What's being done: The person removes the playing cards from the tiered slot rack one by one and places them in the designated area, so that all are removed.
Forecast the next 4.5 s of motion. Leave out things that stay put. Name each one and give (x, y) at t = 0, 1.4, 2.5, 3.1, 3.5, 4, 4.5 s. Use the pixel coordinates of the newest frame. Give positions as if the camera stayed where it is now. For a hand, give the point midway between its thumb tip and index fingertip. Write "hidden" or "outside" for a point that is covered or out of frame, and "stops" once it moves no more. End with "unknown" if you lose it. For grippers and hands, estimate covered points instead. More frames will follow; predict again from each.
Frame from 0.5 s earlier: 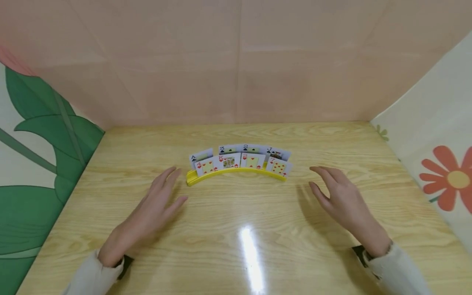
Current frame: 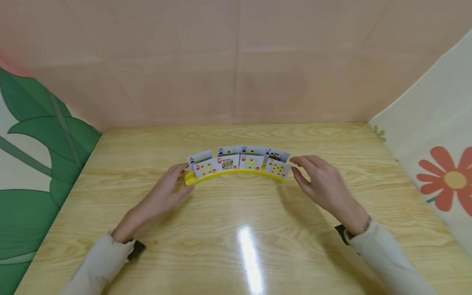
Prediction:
seven of diamonds playing card: (277, 169) (276, 169) (297, 163) (308, 148) (307, 140) (299, 132) (292, 140)
right hand: (301, 167) (295, 172) (317, 162) (327, 143) (320, 137) (311, 132) (305, 141)

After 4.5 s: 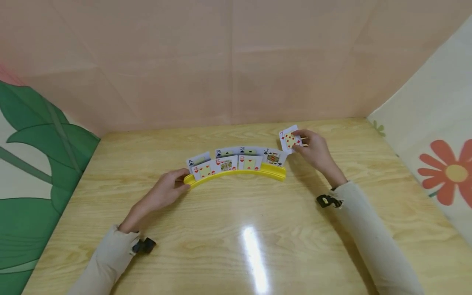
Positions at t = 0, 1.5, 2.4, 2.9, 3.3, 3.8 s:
seven of diamonds playing card: (291, 139) (291, 150) stops
right hand: (303, 140) (303, 153) (302, 146) (302, 140) (299, 136) (291, 138)

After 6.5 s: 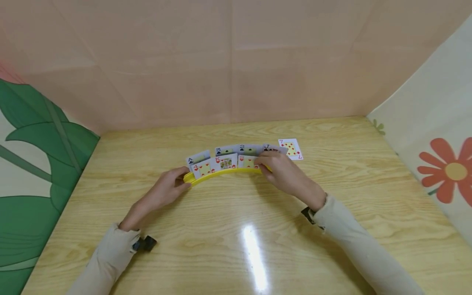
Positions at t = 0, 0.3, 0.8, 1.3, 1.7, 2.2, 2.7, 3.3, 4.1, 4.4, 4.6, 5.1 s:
two of hearts playing card: (249, 162) (250, 161) (251, 160) (255, 153) (262, 145) (275, 136) (291, 132) (299, 128) (306, 129) (305, 130) (306, 134) (309, 140)
right hand: (265, 166) (265, 164) (268, 163) (273, 157) (281, 149) (293, 140) (309, 130) (315, 125) (319, 129) (319, 130) (321, 133) (323, 139)

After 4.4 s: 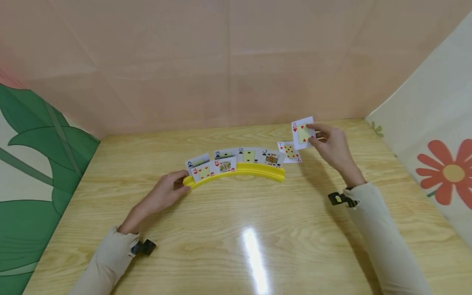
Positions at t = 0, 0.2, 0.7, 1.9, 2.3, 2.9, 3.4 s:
two of hearts playing card: (304, 133) (305, 136) (308, 142) (308, 150) stops
right hand: (318, 133) (319, 135) (321, 141) (321, 152) (320, 153) (319, 153) (317, 147)

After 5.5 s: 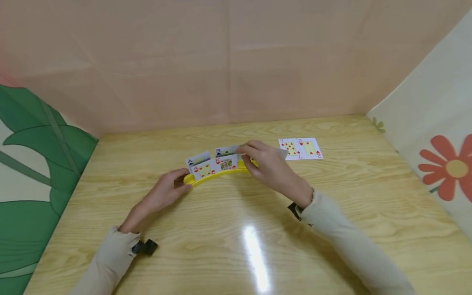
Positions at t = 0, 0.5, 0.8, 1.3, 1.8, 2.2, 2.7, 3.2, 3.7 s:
king of hearts playing card: (226, 164) (226, 164) (227, 164) (227, 165) (228, 165) (229, 162) (229, 162) (241, 166) (259, 166)

